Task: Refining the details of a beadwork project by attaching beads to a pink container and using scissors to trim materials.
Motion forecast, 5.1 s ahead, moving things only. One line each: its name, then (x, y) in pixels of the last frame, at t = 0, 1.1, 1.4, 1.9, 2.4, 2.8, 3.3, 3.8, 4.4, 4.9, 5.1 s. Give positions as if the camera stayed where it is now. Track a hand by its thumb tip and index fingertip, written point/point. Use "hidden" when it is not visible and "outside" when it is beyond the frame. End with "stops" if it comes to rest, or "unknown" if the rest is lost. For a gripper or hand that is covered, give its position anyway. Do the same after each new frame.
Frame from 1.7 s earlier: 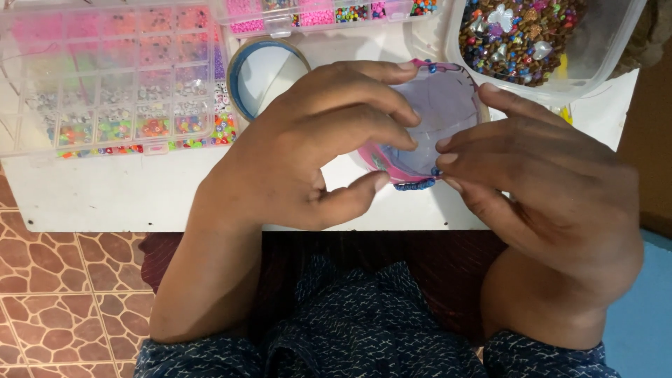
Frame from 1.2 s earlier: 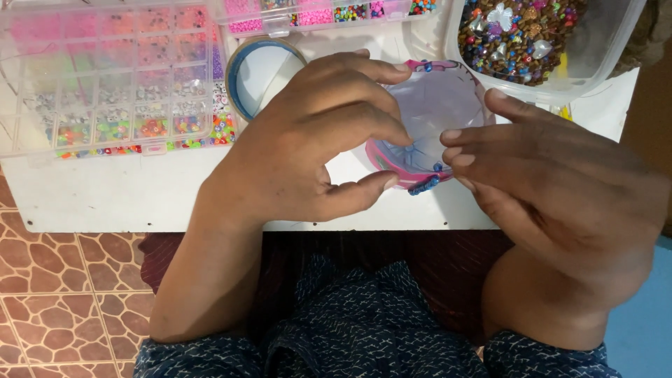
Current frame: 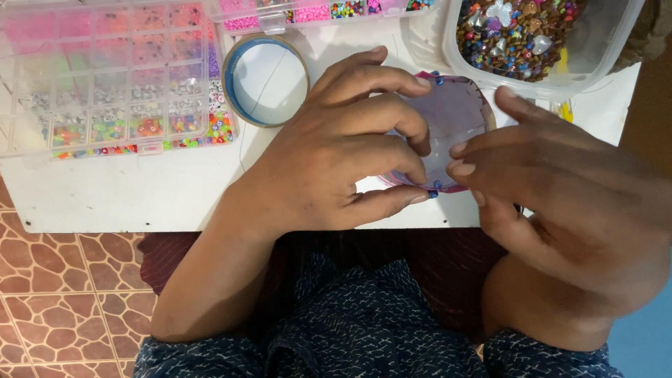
pink paper container with blue beads: (436, 131) (435, 124) (436, 123) (436, 124) (429, 127) (423, 133) (422, 134) stops
left hand: (423, 190)/(406, 183) (414, 185)/(409, 174) (416, 177)/(409, 171) (430, 181)/(426, 170) (425, 160)/(420, 153) (424, 156)/(426, 153) (435, 159)/(436, 166) (453, 151)/(447, 162) (446, 143)/(444, 152) (442, 156)/(443, 163) (448, 162)/(445, 166)
right hand: (476, 196)/(473, 188) (468, 195)/(461, 178) (467, 187)/(458, 177) (470, 184)/(467, 166) (453, 177)/(460, 167) (444, 190)/(455, 167) (437, 189)/(463, 173) (442, 186)/(461, 167) (454, 183)/(449, 154) (455, 190)/(449, 158) (469, 178)/(471, 172)

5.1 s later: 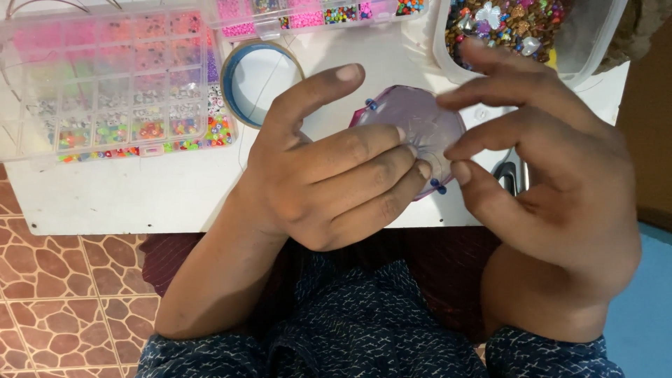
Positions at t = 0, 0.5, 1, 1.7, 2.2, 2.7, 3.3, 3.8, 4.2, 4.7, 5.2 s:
pink paper container with blue beads: (410, 139) (409, 138) (405, 141) (411, 145) (411, 147) (414, 147) (415, 146) (424, 152) (420, 155) (417, 155) (418, 162)
left hand: (437, 162)/(435, 166) (435, 163)/(435, 175) (434, 169)/(432, 184) (435, 175)/(431, 183) (428, 173)/(427, 191) (434, 177)/(431, 186) (426, 173)/(428, 171) (431, 178)/(436, 170) (436, 175)/(435, 171) (427, 170)/(422, 161) (436, 184)/(420, 178)
right hand: (460, 178)/(461, 172) (445, 183)/(434, 177) (448, 186)/(432, 183) (444, 187)/(442, 188) (441, 189)/(436, 188) (448, 179)/(447, 178) (509, 123)/(518, 106) (533, 115)/(544, 102) (557, 130)/(566, 105) (556, 133)/(567, 111) (556, 176)/(564, 145)

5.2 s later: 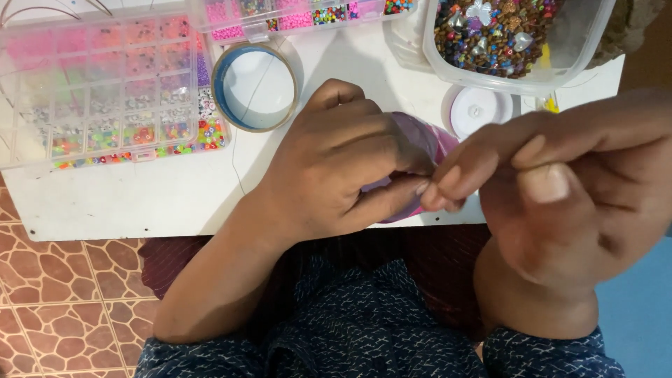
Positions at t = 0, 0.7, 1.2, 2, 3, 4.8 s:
pink paper container with blue beads: (407, 162) (410, 159) (397, 166) (397, 170) (383, 146) hidden
left hand: (426, 183)/(409, 178) (423, 176)/(409, 172) (425, 189)/(416, 166) (406, 217)/(411, 163) (383, 193)/(371, 83) unknown
right hand: (541, 173)/(548, 141) (532, 158)/(538, 158) (555, 159)/(562, 154) (595, 133)/(580, 106) (471, 140)/(488, 133) unknown

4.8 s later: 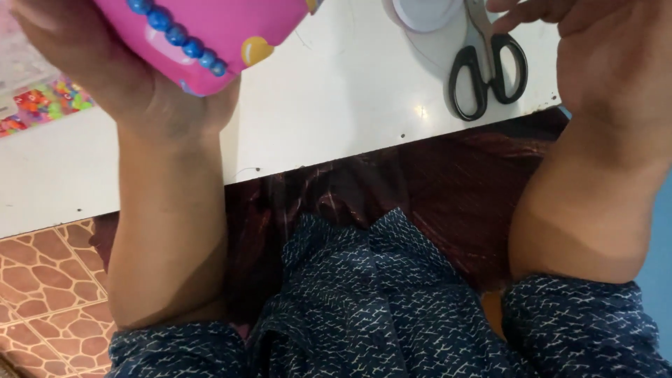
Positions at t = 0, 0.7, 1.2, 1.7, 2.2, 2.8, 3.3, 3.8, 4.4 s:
pink paper container with blue beads: hidden hidden (254, 19) outside outside outside outside outside outside
black-handled scissors: (483, 42) (483, 42) (489, 43) (495, 40) (510, 48) (554, 67) (517, 113) (452, 138) (443, 160)

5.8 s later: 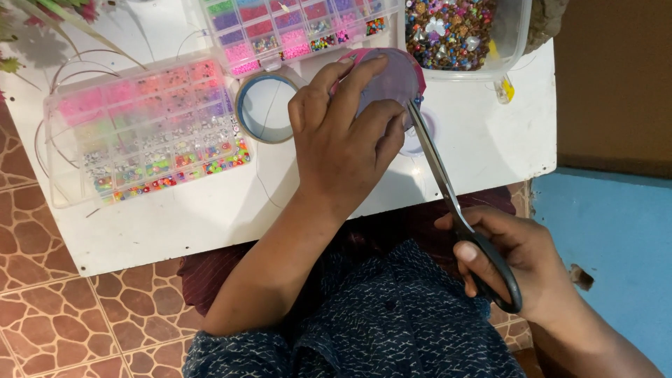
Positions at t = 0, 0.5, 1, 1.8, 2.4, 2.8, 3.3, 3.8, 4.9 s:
pink paper container with blue beads: (382, 89) (387, 89) (376, 84) (383, 88) (387, 91) (391, 91) (391, 89) (380, 91) (312, 80)
black-handled scissors: (454, 207) (451, 208) (442, 215) (421, 199) (411, 196) (414, 193) (411, 190) (501, 167) (470, 185)
left hand: (401, 108)/(393, 107) (401, 106)/(393, 102) (273, 76)/(265, 20) (332, 98)/(333, 79) (336, 102)/(339, 90) (338, 104)/(339, 95) (338, 101)/(337, 95) (373, 158)/(352, 48) (234, 106)/(261, 5)
right hand: (457, 248)/(442, 228) (448, 253)/(439, 230) (440, 271)/(433, 234) (437, 257)/(416, 226) (448, 238)/(412, 226) (446, 230)/(410, 220) (439, 234)/(412, 218) (509, 200)/(521, 162) outside

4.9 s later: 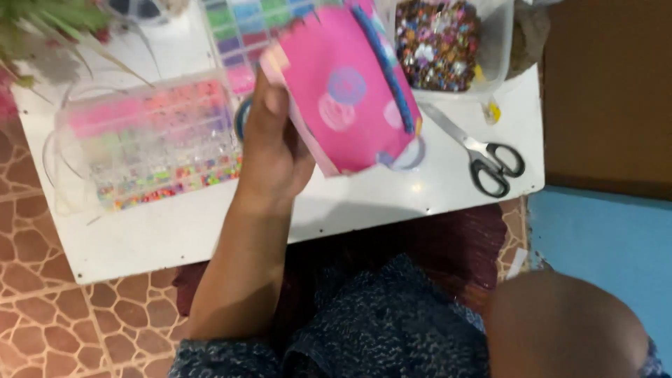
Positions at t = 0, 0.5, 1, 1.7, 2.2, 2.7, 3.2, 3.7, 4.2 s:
pink paper container with blue beads: (344, 89) (336, 86) (322, 80) (357, 116) (400, 120) (413, 97) (377, 114) (381, 99) (382, 99)
left hand: (285, 101)/(309, 34) (255, 85)/(292, 61) (243, 75)/(306, 49) (385, 182)/(272, 30) (426, 196)/(322, 58) (338, 121)/(292, 38) (386, 166)/(335, 48) (404, 161)/(348, 56) (384, 147)/(335, 59)

